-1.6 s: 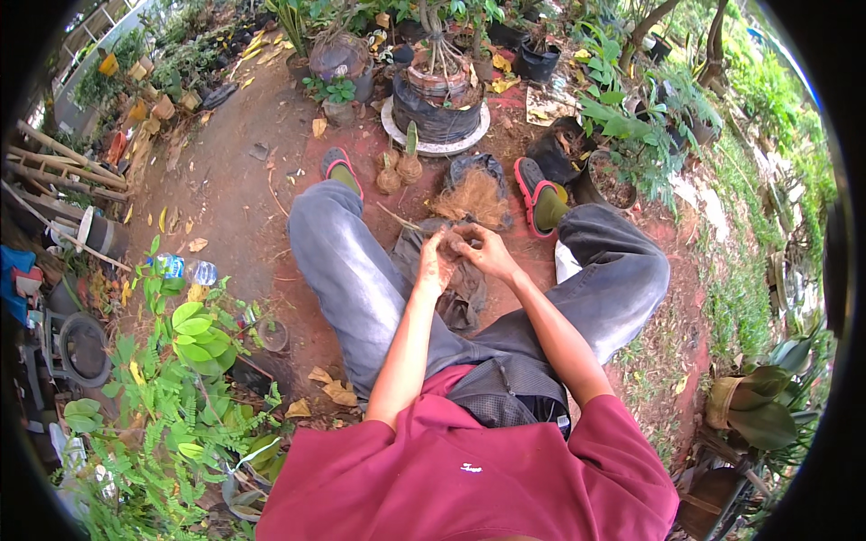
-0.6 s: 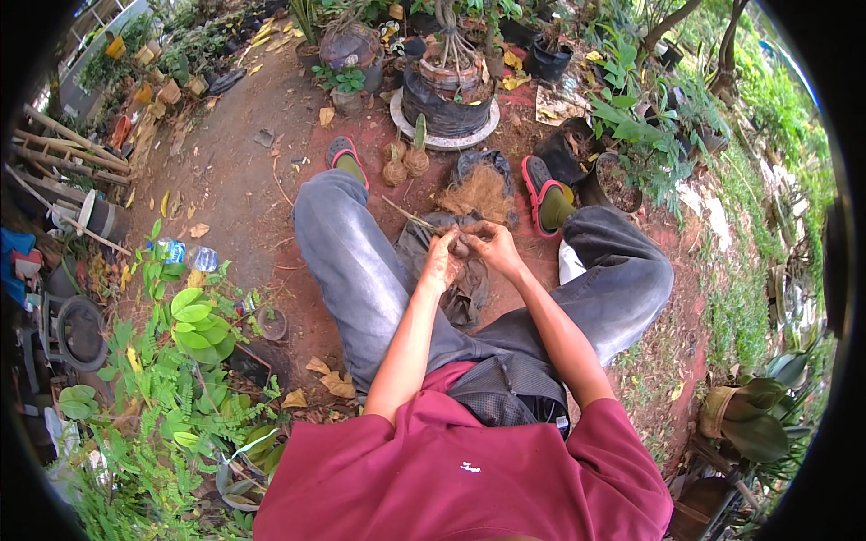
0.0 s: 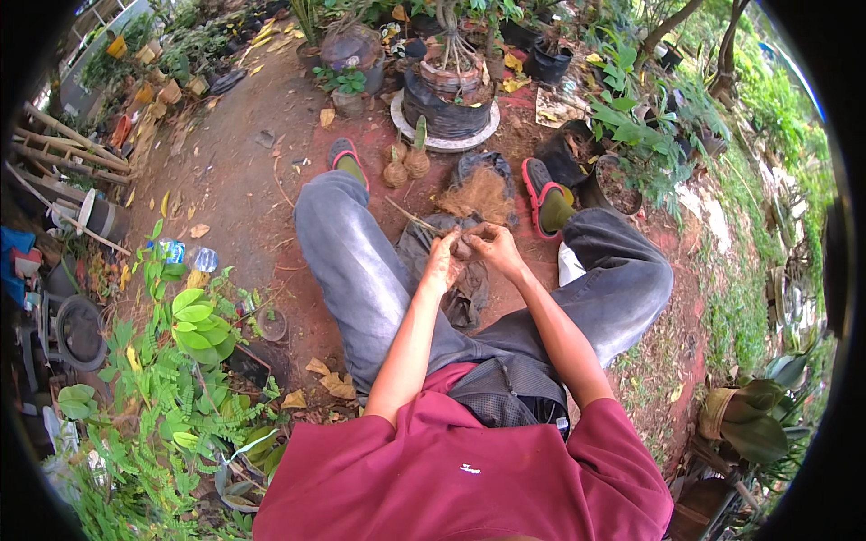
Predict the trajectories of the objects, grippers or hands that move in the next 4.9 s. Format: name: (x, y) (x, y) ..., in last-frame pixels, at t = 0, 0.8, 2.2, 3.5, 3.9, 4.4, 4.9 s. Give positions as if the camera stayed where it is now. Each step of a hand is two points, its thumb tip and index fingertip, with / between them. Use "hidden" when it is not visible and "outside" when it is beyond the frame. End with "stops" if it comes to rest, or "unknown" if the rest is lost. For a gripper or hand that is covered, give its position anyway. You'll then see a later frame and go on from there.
small sprouted coconut with a long thin shoot: (460, 249) (450, 244) (464, 233) (436, 251) (454, 272) (462, 282) (465, 283)
left hand: (453, 229)/(466, 231) (433, 228)/(444, 234) (449, 223)/(458, 222) (414, 234)/(431, 240) (444, 246)/(449, 251) (456, 253)/(463, 255) (458, 256)/(464, 259)
right hand: (468, 239)/(469, 237) (458, 252)/(454, 233) (480, 229)/(473, 222) (462, 269)/(470, 261) (459, 282)/(462, 279) (448, 293)/(452, 288) (449, 283)/(448, 281)

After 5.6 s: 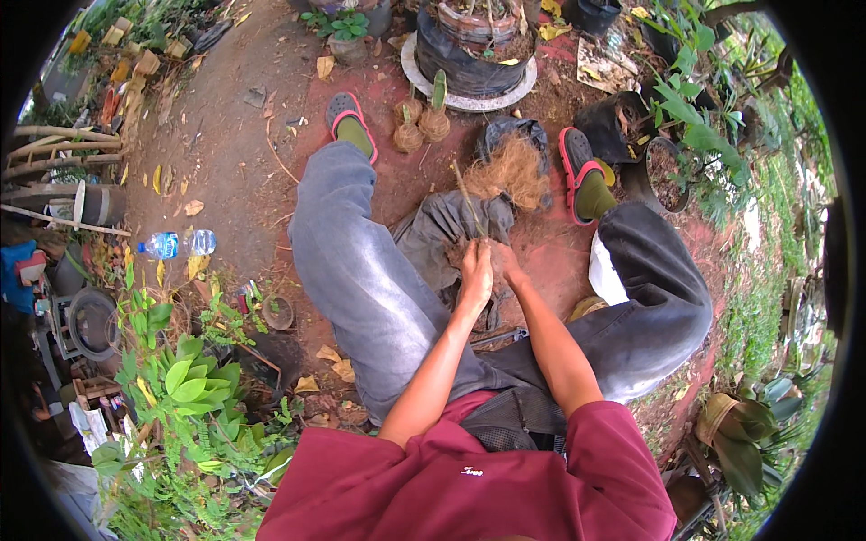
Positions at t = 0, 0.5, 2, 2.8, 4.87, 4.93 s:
small sprouted coconut with a long thin shoot: (490, 260) (467, 250) (494, 254) (499, 254) (497, 263) (495, 260)
left hand: (482, 243)/(486, 239) (452, 231)/(466, 234) (482, 230)/(503, 243) stops
right hand: (478, 252)/(482, 251) (478, 248)/(486, 243) (492, 264)/(503, 214) (503, 262)/(511, 207) (511, 267)/(516, 220) (505, 270)/(508, 226)

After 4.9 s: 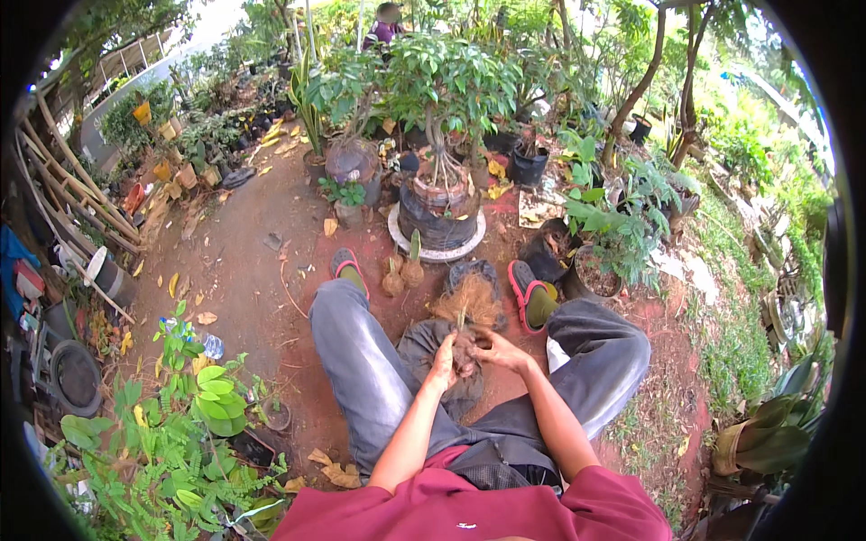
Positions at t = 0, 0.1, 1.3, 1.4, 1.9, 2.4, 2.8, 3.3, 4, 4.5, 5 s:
small sprouted coconut with a long thin shoot: (463, 353) (461, 351) (450, 343) (448, 342) (423, 346) (438, 354) (442, 355) (440, 352) (435, 339) stops
left hand: (451, 331)/(467, 340) (451, 331)/(468, 340) (435, 320)/(456, 331) (429, 319)/(451, 328) (404, 323)/(423, 330) (423, 333)/(439, 343) (427, 336)/(442, 344) (426, 332)/(443, 342) (416, 319)/(435, 329) stops
right hand: (473, 350)/(474, 321) (469, 354)/(469, 328) (487, 320)/(481, 317) (490, 315)/(484, 315) (451, 363)/(458, 358) (457, 380)/(458, 379) (460, 376)/(462, 378) (452, 360)/(458, 361) (447, 331)/(457, 331) (452, 323)/(459, 319) (452, 338)/(456, 333)

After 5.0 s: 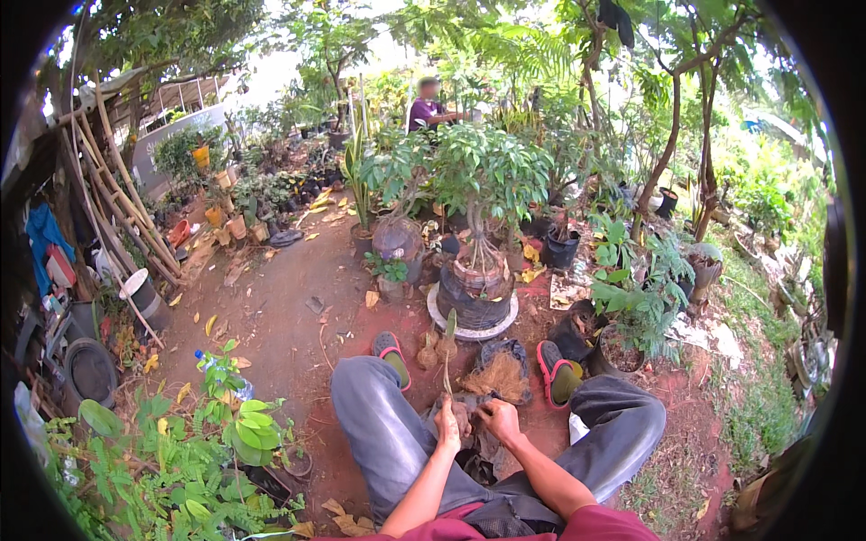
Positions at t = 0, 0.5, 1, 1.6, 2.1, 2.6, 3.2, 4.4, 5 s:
left hand: (444, 395)/(464, 407) (443, 396)/(461, 403) (453, 396)/(475, 408) (446, 397)/(471, 407) (441, 395)/(464, 410) (434, 395)/(457, 405) (476, 402)/(482, 404) (473, 402)/(472, 412) (473, 397)/(475, 409)
right hand: (478, 413)/(483, 409) (484, 402)/(489, 399) (491, 399)/(491, 397) (484, 423)/(483, 419) (486, 421)/(485, 420) (513, 392)/(512, 387) (489, 411)/(490, 410) (480, 421)/(480, 418) (486, 412)/(485, 411)

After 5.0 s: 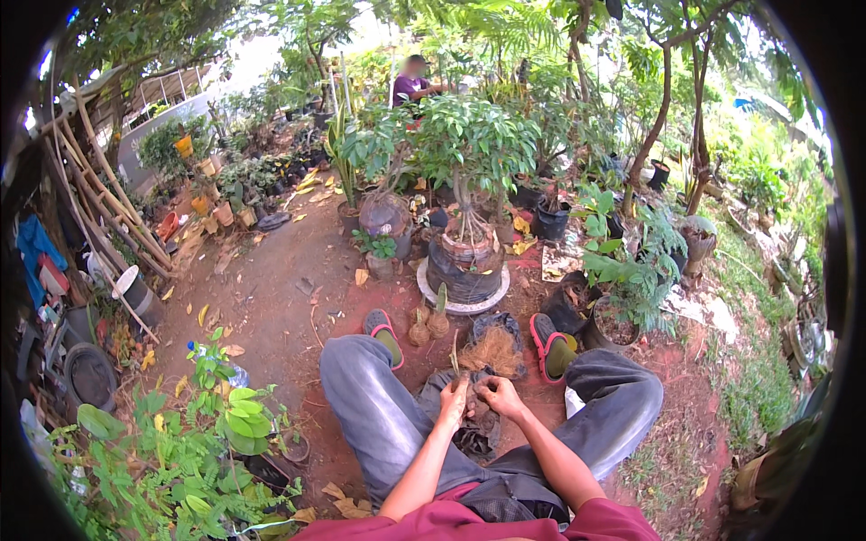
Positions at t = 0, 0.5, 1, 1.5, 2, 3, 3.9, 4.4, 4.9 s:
left hand: (465, 373)/(468, 385) (451, 370)/(465, 380) (446, 372)/(465, 378) (443, 375)/(467, 376) (449, 370)/(478, 377) (446, 374)/(464, 383) (458, 374)/(460, 383) (471, 379)/(479, 383) (473, 379)/(485, 378)
right hand: (480, 388)/(479, 387) (507, 365)/(503, 363) (466, 402)/(461, 382) (465, 402)/(464, 380) (496, 367)/(487, 362) (473, 392)/(463, 395) (484, 385)/(482, 382) (480, 389)/(484, 379) (482, 390)/(491, 370)

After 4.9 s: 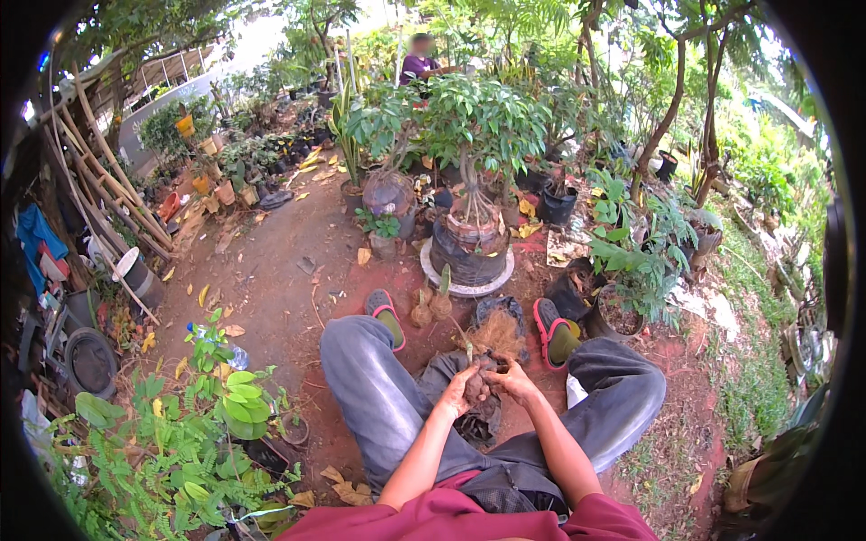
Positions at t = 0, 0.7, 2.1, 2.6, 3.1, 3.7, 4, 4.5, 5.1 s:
small sprouted coconut with a long thin shoot: (475, 385) (470, 383) (470, 382) (467, 381) (467, 382) (467, 382) (463, 382) (466, 381) (453, 391)
left hand: (476, 363)/(487, 362) (468, 360)/(475, 362) (464, 356)/(481, 363) (458, 358)/(464, 363) (456, 356)/(468, 362) (457, 359)/(470, 363) (449, 359)/(465, 366) (453, 360)/(468, 365) (443, 372)/(451, 377)
right hand: (485, 375)/(494, 355) (498, 362)/(503, 352) (483, 375)/(480, 363) (471, 388)/(469, 371) (479, 378)/(477, 361) (477, 378)/(471, 365) (472, 383)/(465, 368) (492, 366)/(492, 357) (476, 406)/(484, 392)

